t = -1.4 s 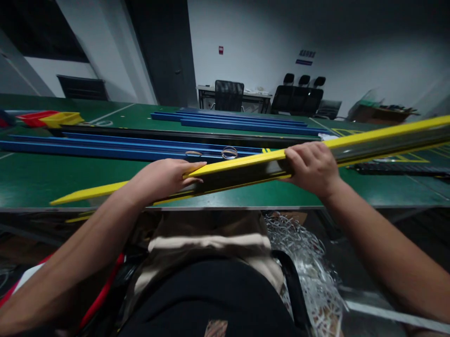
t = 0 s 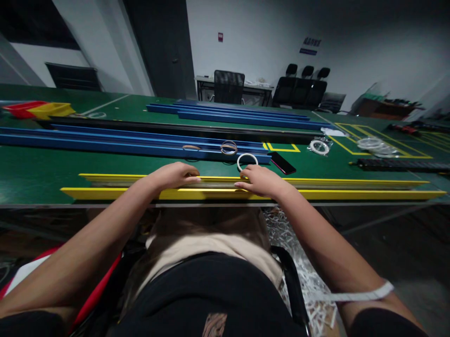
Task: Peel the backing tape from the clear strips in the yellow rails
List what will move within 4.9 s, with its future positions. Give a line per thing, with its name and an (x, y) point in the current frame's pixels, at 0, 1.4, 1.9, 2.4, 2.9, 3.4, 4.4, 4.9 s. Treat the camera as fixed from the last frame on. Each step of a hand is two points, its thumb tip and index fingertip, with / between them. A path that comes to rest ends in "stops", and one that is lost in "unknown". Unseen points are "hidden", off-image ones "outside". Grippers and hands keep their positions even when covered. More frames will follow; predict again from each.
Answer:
long yellow rail: (243, 190) (244, 189) (244, 189) (244, 189) (269, 189) (289, 189) (308, 188) (296, 186)
white backing tape strip: (355, 296) (332, 230) (320, 182) hidden hidden hidden hidden hidden
right hand: (236, 184)/(242, 180) (225, 163)/(229, 164) (226, 161)/(229, 163) unknown

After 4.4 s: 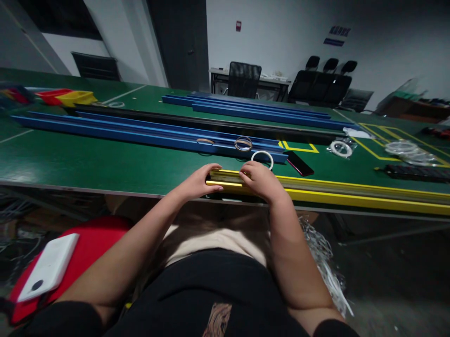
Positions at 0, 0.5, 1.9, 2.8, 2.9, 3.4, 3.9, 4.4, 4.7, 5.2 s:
long yellow rail: (334, 194) (319, 190) (308, 187) (308, 188) (308, 188) (308, 189) (307, 187) (329, 193) (322, 194) (294, 192)
white backing tape strip: hidden hidden hidden hidden hidden (233, 182) (269, 183) (270, 183) (266, 185) (260, 179)
left hand: (222, 189)/(222, 170) (217, 177)/(219, 181) (219, 181)/(223, 182) (220, 180)/(218, 182) (219, 180)/(219, 182) (221, 187)/(221, 182) (222, 186)/(224, 176) (260, 193)/(246, 176) (229, 190)/(219, 175) (191, 185)/(190, 166)
right hand: (242, 174)/(242, 177) (236, 179)/(233, 184) (228, 179)/(226, 181) (229, 178)/(229, 183) (229, 178)/(230, 183) (231, 177)/(232, 180) (272, 175)/(271, 172) (270, 180)/(279, 182) (275, 181)/(271, 178) (269, 174)/(275, 176)

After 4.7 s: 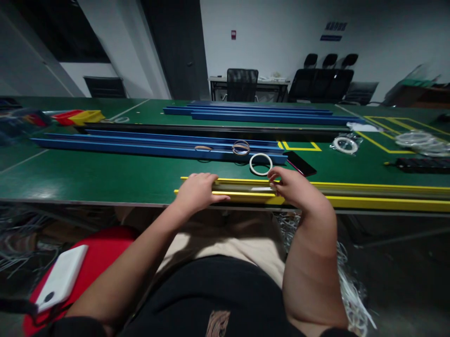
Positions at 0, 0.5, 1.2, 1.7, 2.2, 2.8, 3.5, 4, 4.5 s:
long yellow rail: (323, 195) (294, 194) (292, 193) (261, 192) (255, 192) (238, 191) (206, 190) stops
white backing tape strip: (264, 188) (256, 182) (271, 180) (270, 182) (269, 181) (282, 177) (280, 181) (277, 182) (273, 181)
left hand: (227, 195)/(217, 180) (189, 192)/(188, 173) (256, 199)/(243, 181) (197, 194)/(191, 176) (206, 194)/(205, 173) (259, 198)/(245, 184) (197, 195)/(193, 178) (229, 200)/(225, 178) (256, 202)/(243, 182)
right hand: (273, 183)/(269, 180) (265, 176)/(272, 178) (278, 179)/(272, 174) (276, 181)/(272, 179) (271, 180)/(269, 179) (278, 176)/(283, 177) (277, 184)/(273, 181) (268, 184)/(274, 187) (276, 184)/(263, 178)

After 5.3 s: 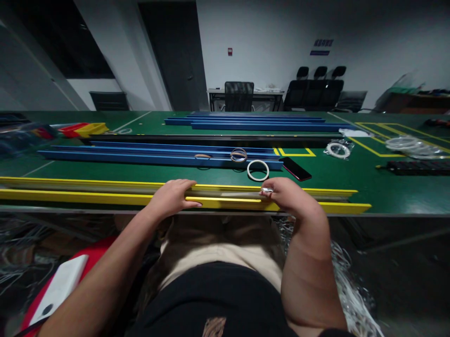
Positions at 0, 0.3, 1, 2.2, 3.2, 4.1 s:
long yellow rail: (172, 196) (171, 196) (174, 196) (148, 195) (138, 194) (133, 194)
white backing tape strip: (266, 191) (275, 182) (277, 184) (281, 179) (289, 180) (284, 184)
left hand: (202, 204)/(198, 185) (204, 204)/(202, 174) (256, 207)/(247, 188) (235, 205)/(234, 182) (213, 203)/(210, 183) (215, 202)/(211, 185)
right hand: (263, 193)/(263, 196) (274, 187)/(259, 169) (282, 186)/(268, 180) (276, 180)/(271, 176) (284, 182)/(278, 179) (283, 187)/(282, 184)

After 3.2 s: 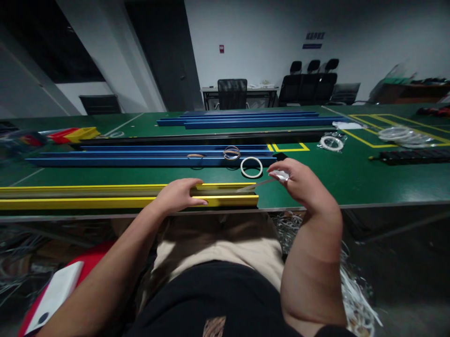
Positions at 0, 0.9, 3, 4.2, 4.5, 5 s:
white backing tape strip: (279, 175) (275, 180) (391, 172) (287, 174) (277, 182) (300, 124)
right hand: (274, 177)/(269, 174) (274, 182)/(273, 180) (306, 150)/(302, 154) (264, 158)/(260, 165) (256, 183)/(260, 185) (301, 144)/(299, 129)

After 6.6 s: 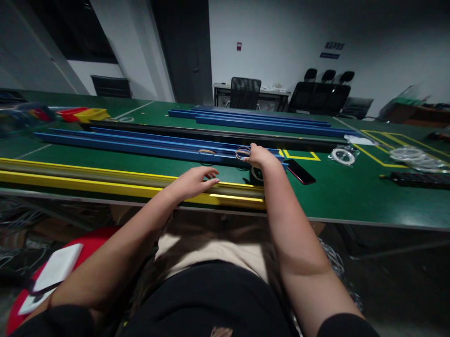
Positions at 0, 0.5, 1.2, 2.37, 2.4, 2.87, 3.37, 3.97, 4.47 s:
thin brown tape core ring: (207, 152) (209, 152) (218, 144) (221, 146) (221, 146) (217, 141) (221, 142) (220, 141) (222, 144)
stacked tape core rings: (243, 154) (241, 152) (227, 149) (230, 146) (230, 146) (231, 142) (231, 143) (230, 144) (229, 148)
left hand: (219, 179)/(219, 175) (212, 153)/(208, 151) (223, 149)/(219, 148) (223, 157)/(227, 137) (223, 156)/(227, 136) (223, 154)/(221, 133) (225, 154)/(222, 134) (222, 155)/(225, 132) (223, 155)/(226, 131)
right hand: (243, 160)/(249, 151) (238, 156)/(245, 146) (231, 155)/(223, 146) (231, 145)/(229, 139) (231, 145)/(229, 138) (227, 145)/(233, 133) (225, 149)/(229, 134) (230, 145)/(233, 135) (230, 143)/(231, 137)

